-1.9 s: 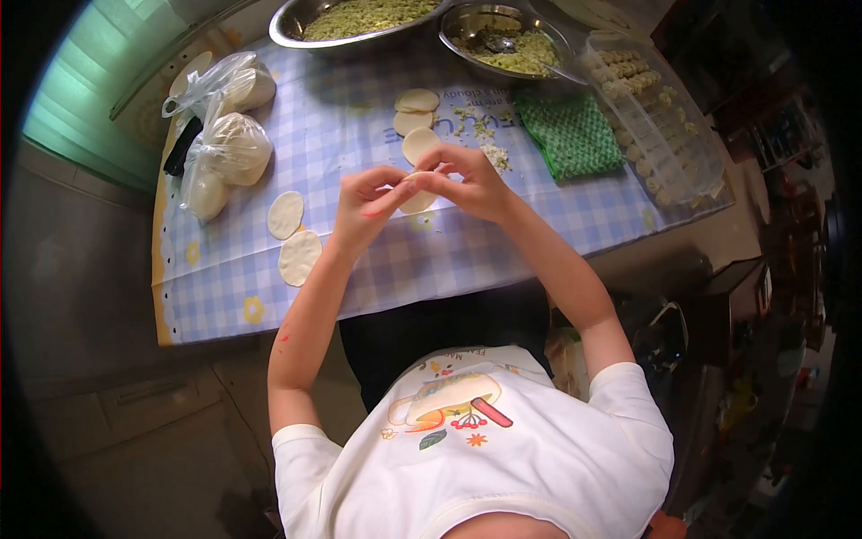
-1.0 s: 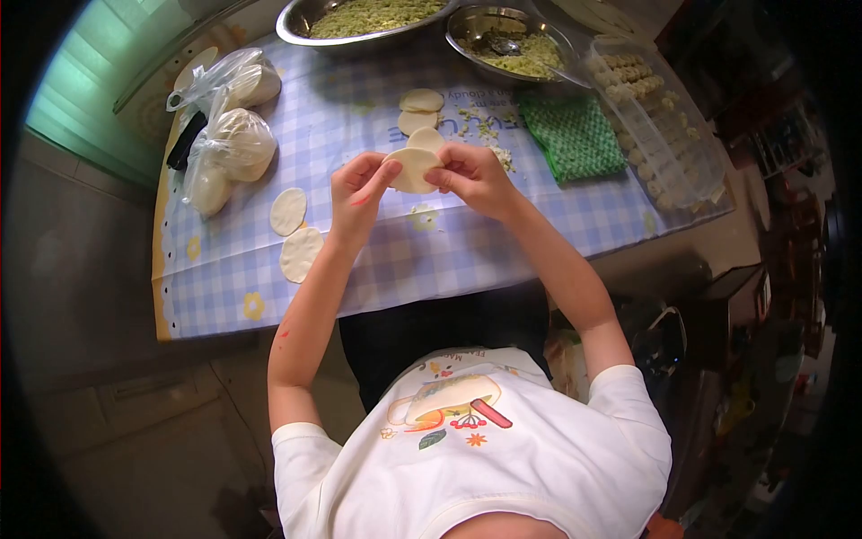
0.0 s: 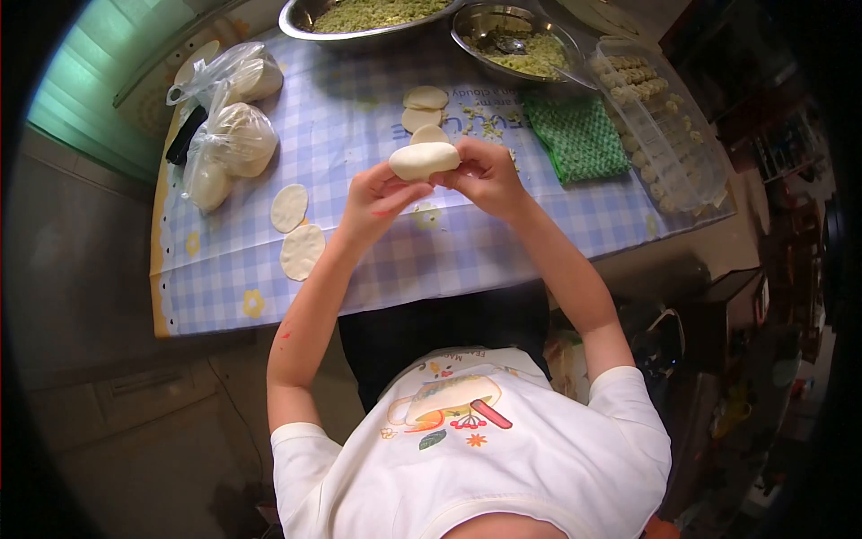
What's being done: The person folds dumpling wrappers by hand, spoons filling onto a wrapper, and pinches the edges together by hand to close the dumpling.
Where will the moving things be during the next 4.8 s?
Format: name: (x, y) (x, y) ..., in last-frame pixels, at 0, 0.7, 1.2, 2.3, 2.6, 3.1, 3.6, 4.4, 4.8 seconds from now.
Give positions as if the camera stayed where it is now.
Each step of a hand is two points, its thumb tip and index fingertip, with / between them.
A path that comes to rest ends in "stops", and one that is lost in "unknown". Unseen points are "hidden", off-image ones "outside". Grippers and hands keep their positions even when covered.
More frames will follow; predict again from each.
round dumpling wrapper: (424, 160) (429, 174) (430, 193) (433, 177) (431, 169) (426, 162) (424, 163) (440, 192) (444, 182)
left hand: (424, 186)/(427, 166) (415, 181)/(414, 178) (417, 181)/(415, 179) (411, 171)/(413, 171) (414, 167)/(416, 164) (410, 173)/(411, 164) (416, 179)/(414, 164) (420, 180)/(423, 169) (409, 167)/(413, 162)
right hand: (436, 180)/(434, 163) (438, 176)/(435, 170) (430, 179)/(429, 173) (439, 166)/(438, 164) (442, 163)/(441, 163) (440, 171)/(441, 162) (430, 187)/(429, 166) (438, 191)/(433, 170) (451, 171)/(448, 155)

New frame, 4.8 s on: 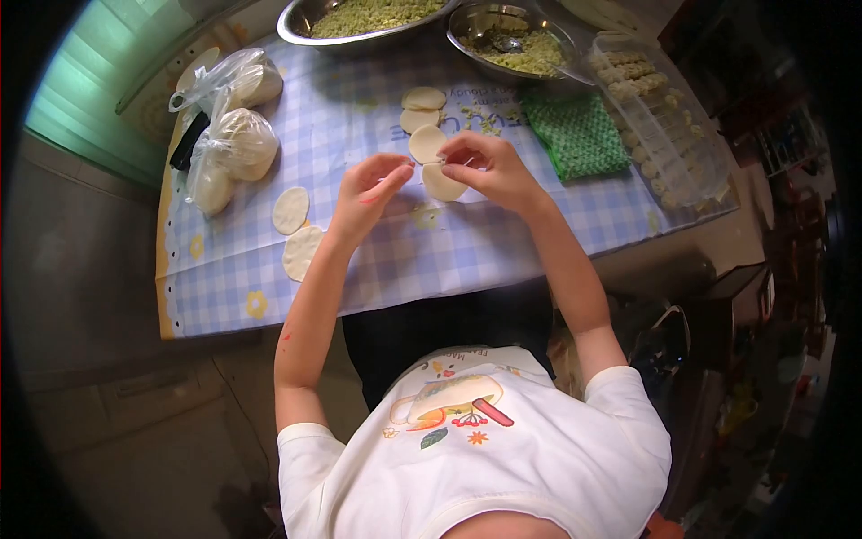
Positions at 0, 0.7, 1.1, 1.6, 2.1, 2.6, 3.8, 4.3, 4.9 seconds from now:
round dumpling wrapper: (443, 182) (434, 219) (416, 252) (154, 309) (199, 312) (207, 310) (204, 270) (251, 270) (254, 256)
left hand: (407, 168)/(411, 162) (424, 211)/(416, 195) (394, 245)/(385, 236) (189, 291)/(182, 276) (181, 335)/(178, 332) (206, 312)/(194, 313) (202, 279)/(200, 272) (209, 265)/(190, 246) (237, 244)/(233, 247)
right hand: (449, 170)/(445, 154) (449, 206)/(452, 186) (456, 234)/(443, 198) (465, 199)/(466, 186) (462, 200)/(464, 190) (463, 204)/(465, 193) (463, 209)/(464, 196) (465, 206)/(466, 195) (466, 203)/(467, 194)

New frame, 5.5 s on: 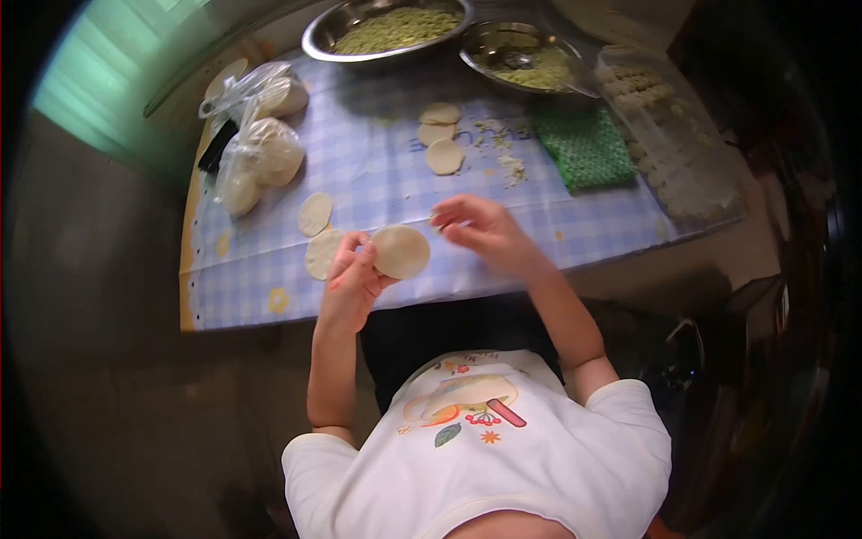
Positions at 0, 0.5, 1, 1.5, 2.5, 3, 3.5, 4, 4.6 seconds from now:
round dumpling wrapper: (400, 252) (441, 249) (441, 150) (431, 157) (453, 169) stops
long metal spoon: (550, 75) (550, 75) (554, 76) (557, 44) (556, 52) (538, 116) (531, 130) (506, 156) (501, 164)
left hand: (363, 241)/(368, 242) (438, 157)/(511, 174) (420, 115)/(476, 106) (411, 117)/(462, 109) (431, 131)/(474, 122) (418, 134)/(468, 127) (432, 132)/(474, 121) (439, 135)/(473, 123) (442, 135)/(472, 126)
right hand: (447, 231)/(439, 215) (465, 245)/(468, 237) (573, 83)/(591, 91) (565, 40)/(563, 49) (595, 43)/(583, 48) (597, 76)/(586, 94) (563, 93)/(558, 111) (525, 156)/(528, 154) (524, 178)/(525, 162)

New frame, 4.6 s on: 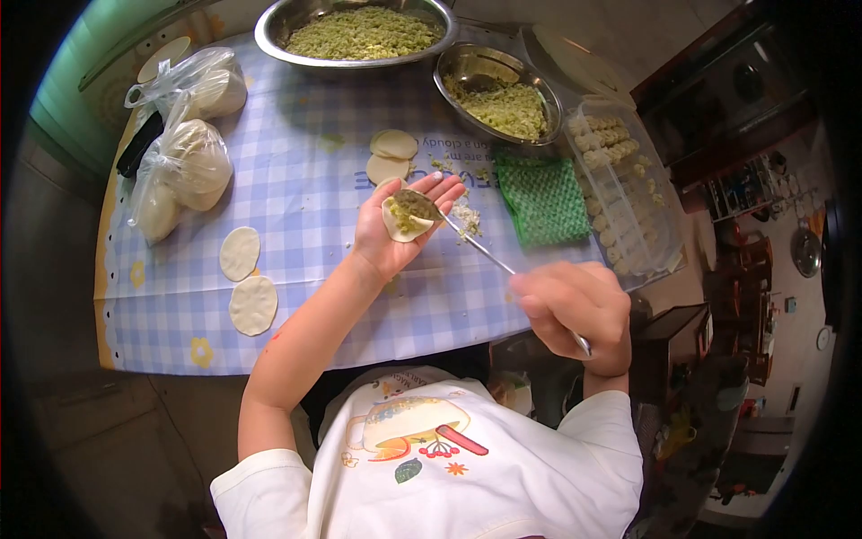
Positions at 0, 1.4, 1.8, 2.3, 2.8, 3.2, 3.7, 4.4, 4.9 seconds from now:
round dumpling wrapper: (407, 218) (415, 221) (421, 226) (428, 233) (426, 233) (430, 240) (437, 245) (433, 240) (456, 246)
long metal spoon: (482, 249) (508, 115) stops
left hand: (402, 180)/(437, 174) (387, 177)/(446, 178) (393, 179)/(451, 185) (401, 184)/(454, 189) (398, 188)/(447, 185) (415, 193)/(457, 200) (422, 205)/(460, 216) (419, 200)/(460, 213) (452, 241)/(486, 224)
right hand: (522, 293)/(531, 282) (444, 277)/(438, 239) (438, 271)/(439, 240) (461, 227)/(470, 226) (446, 241)/(455, 250) (449, 241)/(451, 242) (456, 243)/(457, 238) (453, 252)/(454, 243) (469, 232)/(466, 228)

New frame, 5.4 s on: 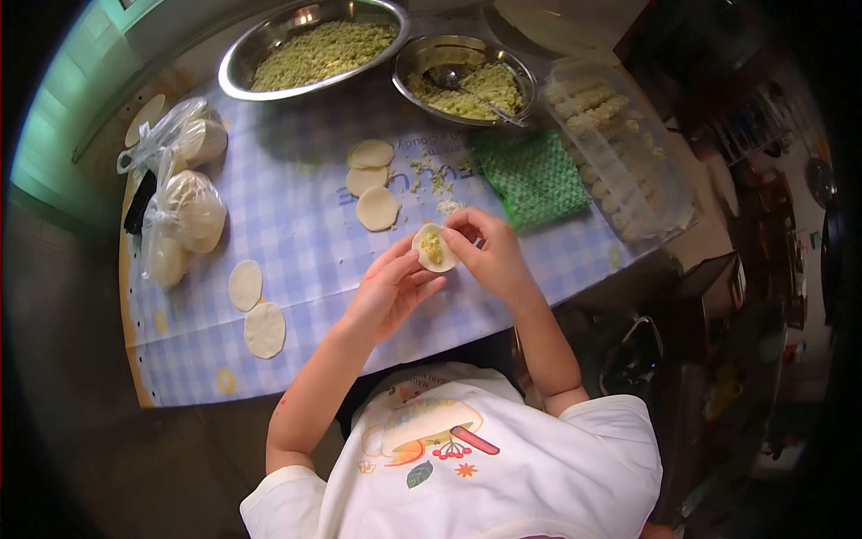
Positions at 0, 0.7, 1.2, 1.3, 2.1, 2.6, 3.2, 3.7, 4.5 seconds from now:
round dumpling wrapper: (434, 248) (412, 278) (418, 282) (419, 281) (423, 286) (418, 287) (417, 285) stops
left hand: (414, 250)/(431, 236) (397, 269)/(406, 263) (407, 272)/(411, 267) (407, 271)/(412, 265) (411, 269)/(418, 264) (405, 266)/(411, 266) (406, 266)/(414, 264) (404, 270)/(412, 265) (412, 301)/(403, 265)
right hand: (449, 233)/(449, 229) (429, 272)/(426, 266) (427, 272)/(427, 268) (426, 272)/(426, 269) (424, 269)/(427, 266) (439, 288)/(429, 273) (433, 301)/(434, 291) stops

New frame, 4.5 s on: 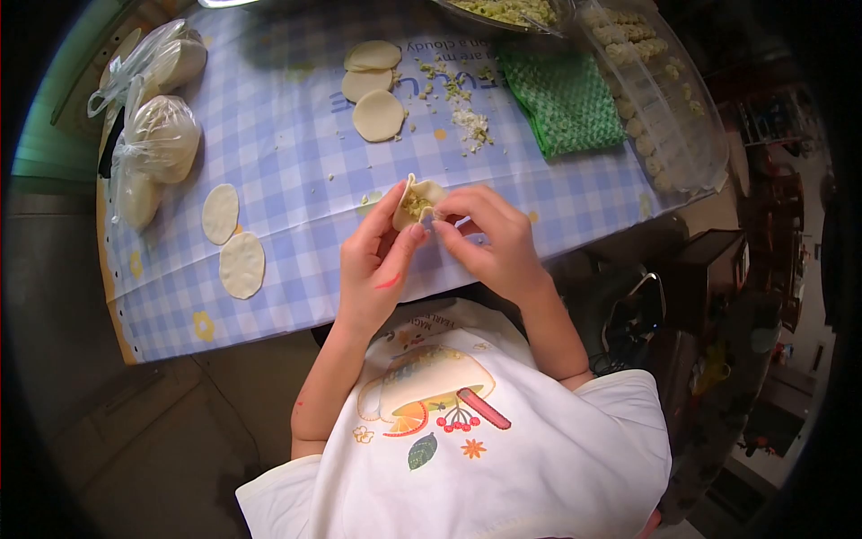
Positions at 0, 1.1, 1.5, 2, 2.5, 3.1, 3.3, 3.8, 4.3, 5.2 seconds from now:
round dumpling wrapper: (419, 203) (425, 202) (436, 204) (428, 220) (428, 239) (434, 239) (431, 237) (434, 234) (445, 239) (437, 250)
left hand: (418, 229)/(408, 183) (421, 227)/(416, 187) (412, 249)/(430, 191) (415, 255)/(428, 202) (405, 269)/(422, 237) (418, 258)/(433, 222) (416, 257)/(429, 219) (424, 256)/(432, 215) (432, 267)/(443, 238) (446, 272)/(432, 242)
right hand: (446, 226)/(446, 210) (439, 223)/(446, 200) (444, 225)/(446, 206) (443, 233)/(445, 214) (441, 257)/(440, 242) (453, 260)/(448, 248) (451, 262)/(447, 245) (453, 253)/(454, 226) (453, 254)/(452, 213) (456, 258)/(463, 248)

